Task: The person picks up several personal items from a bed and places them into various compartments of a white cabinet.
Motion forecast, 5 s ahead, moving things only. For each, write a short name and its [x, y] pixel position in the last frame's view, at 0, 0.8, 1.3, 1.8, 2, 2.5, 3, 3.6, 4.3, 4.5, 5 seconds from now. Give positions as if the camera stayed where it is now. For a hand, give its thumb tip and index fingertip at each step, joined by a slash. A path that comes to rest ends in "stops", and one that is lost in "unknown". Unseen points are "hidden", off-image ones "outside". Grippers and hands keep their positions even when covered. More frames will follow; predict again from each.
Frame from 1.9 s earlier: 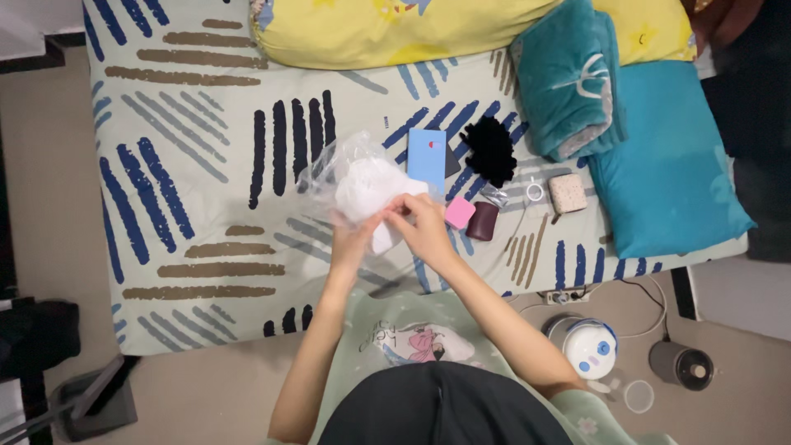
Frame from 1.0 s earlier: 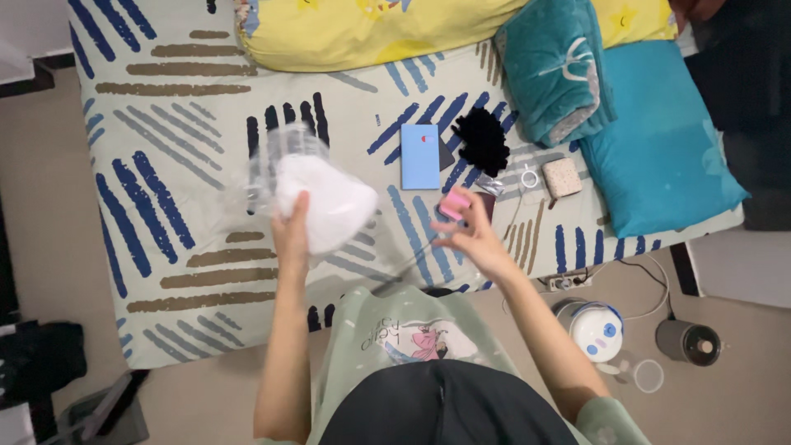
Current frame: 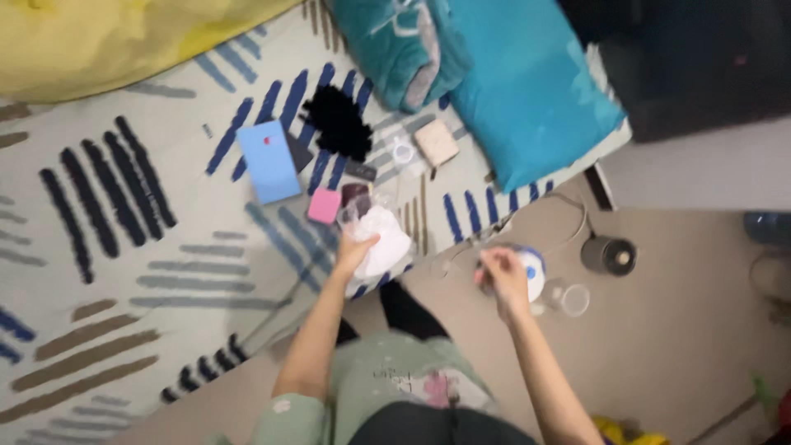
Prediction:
clear plastic bag of white masks: [379, 236] [372, 188] [372, 188] [372, 188] hidden hidden hidden hidden hidden hidden hidden
small clear plastic strip: hidden [390, 215] [213, 439] outside outside hidden hidden hidden hidden hidden hidden
left hand: [379, 236]/[364, 219] [383, 229]/[379, 218] [202, 440]/[206, 427] outside outside outside outside outside outside outside outside
right hand: [485, 256]/[487, 257] [392, 202]/[390, 198] [211, 441]/[206, 439] outside outside outside outside outside outside outside outside

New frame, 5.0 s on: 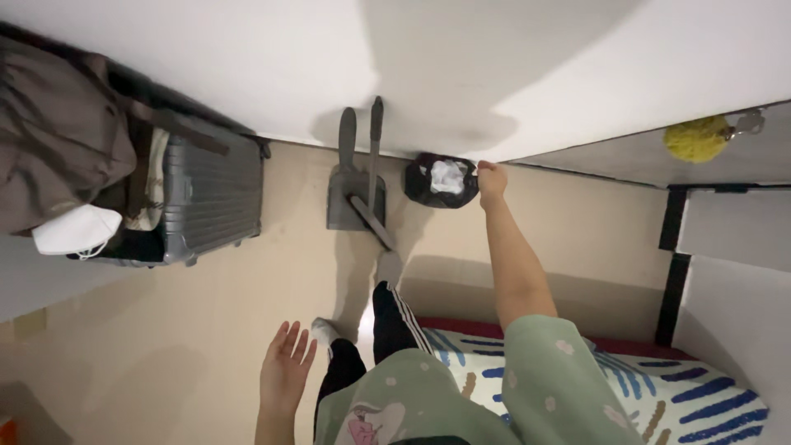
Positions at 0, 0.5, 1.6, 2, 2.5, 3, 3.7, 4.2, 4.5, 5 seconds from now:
left hand: [282, 332]/[289, 323] [277, 329]/[286, 318] outside outside outside outside outside outside outside outside
right hand: [478, 167]/[477, 159] [454, 206]/[454, 194] outside outside outside outside outside outside outside outside

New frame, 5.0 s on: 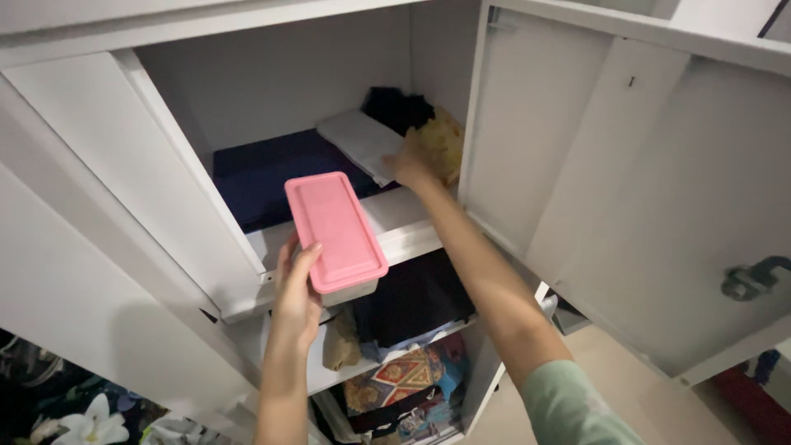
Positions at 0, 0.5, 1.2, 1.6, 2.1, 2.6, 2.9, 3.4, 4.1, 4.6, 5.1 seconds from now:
plastic box with pink lid: [335, 234] [320, 239] [284, 344] [317, 417] outside outside outside outside outside outside outside
packaged black eye mask: [363, 143] [360, 155] [309, 248] [384, 363] outside outside hidden hidden outside outside outside
left hand: [312, 246]/[306, 228] [297, 248]/[294, 233] [247, 402]/[241, 347] outside/[289, 426] outside outside outside outside outside outside outside
right hand: [386, 161]/[412, 130] [382, 168]/[395, 155] [401, 259]/[381, 244] [510, 384]/[464, 372] outside outside unknown

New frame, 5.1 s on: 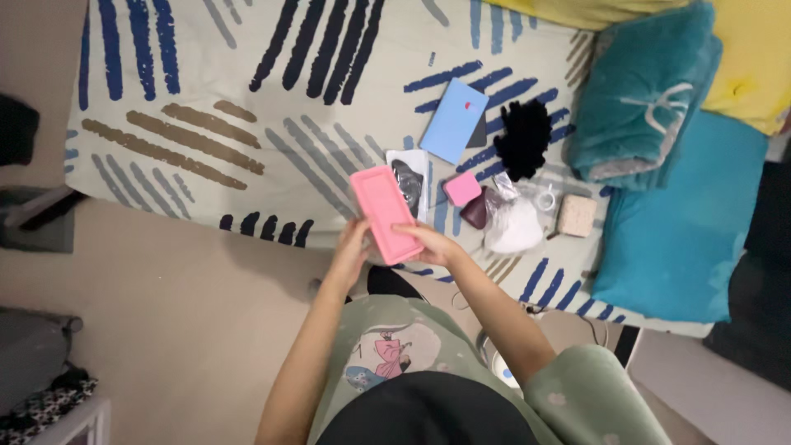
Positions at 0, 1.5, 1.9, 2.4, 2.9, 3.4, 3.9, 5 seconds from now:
left hand: [366, 220]/[370, 213] outside outside outside outside outside outside unknown
right hand: [394, 225]/[388, 219] outside outside outside outside outside outside outside

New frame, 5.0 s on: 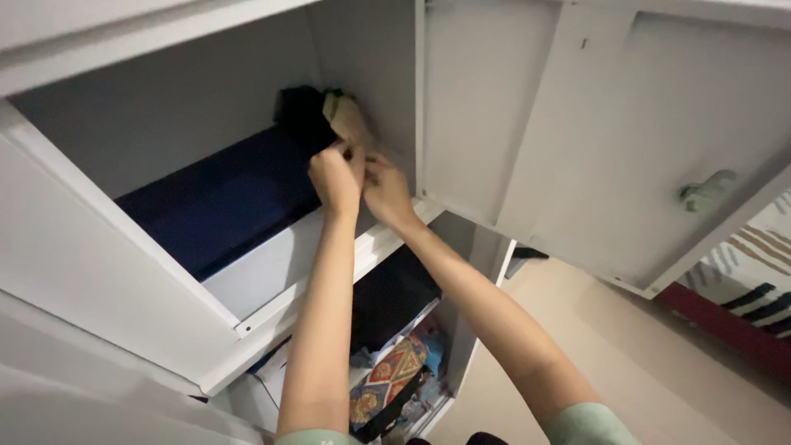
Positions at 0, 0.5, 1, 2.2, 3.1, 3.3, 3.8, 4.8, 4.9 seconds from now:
yellow and orange sheet mask packets: [349, 124] [369, 213] [386, 241] [366, 218] [378, 245] [374, 328] outside outside outside
black ruffled scrunchie: [304, 112] [304, 112] [304, 112] [357, 103] [422, 142] [389, 252] [463, 443] outside outside
left hand: [359, 142]/[351, 140] [377, 248]/[377, 246] [407, 299]/[395, 284] [354, 232]/[344, 215] [368, 263]/[351, 242] [347, 327]/[343, 304] outside/[391, 436] outside outside
right hand: [370, 178]/[360, 163] [396, 182]/[356, 194] [408, 236]/[397, 210] [354, 140]/[361, 135] [401, 183]/[405, 133] [424, 305]/[413, 264] outside outside outside

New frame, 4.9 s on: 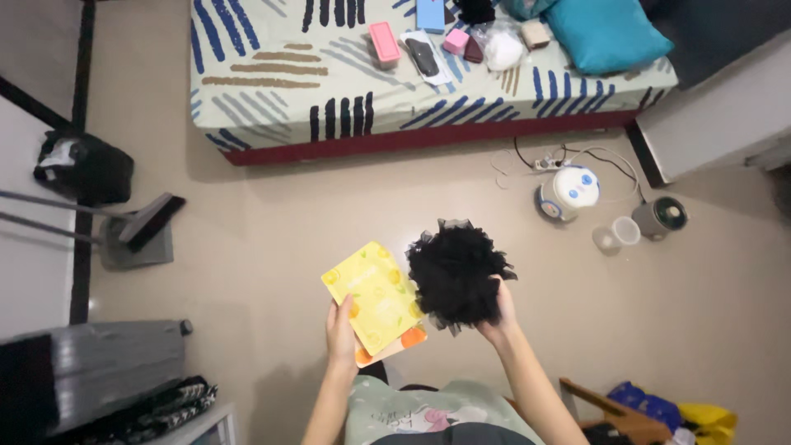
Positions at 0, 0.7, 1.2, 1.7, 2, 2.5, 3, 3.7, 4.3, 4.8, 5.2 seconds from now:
yellow and orange sheet mask packets: [374, 300] [351, 100] [371, 69] [373, 44] stops
black ruffled scrunchie: [459, 276] [431, 73] [397, 10] outside outside hidden hidden hidden hidden hidden hidden
left hand: [346, 299]/[350, 287] [341, 89]/[339, 93] [366, 55]/[362, 62] [364, 118]/[360, 124] [354, 202]/[351, 202] [332, 375]/[314, 374] outside outside outside outside outside
right hand: [488, 274]/[468, 267] [446, 80]/[448, 78] [407, 19]/[405, 11] [384, 68]/[381, 73] [341, 140]/[341, 147] [295, 274]/[293, 288] outside outside outside outside outside

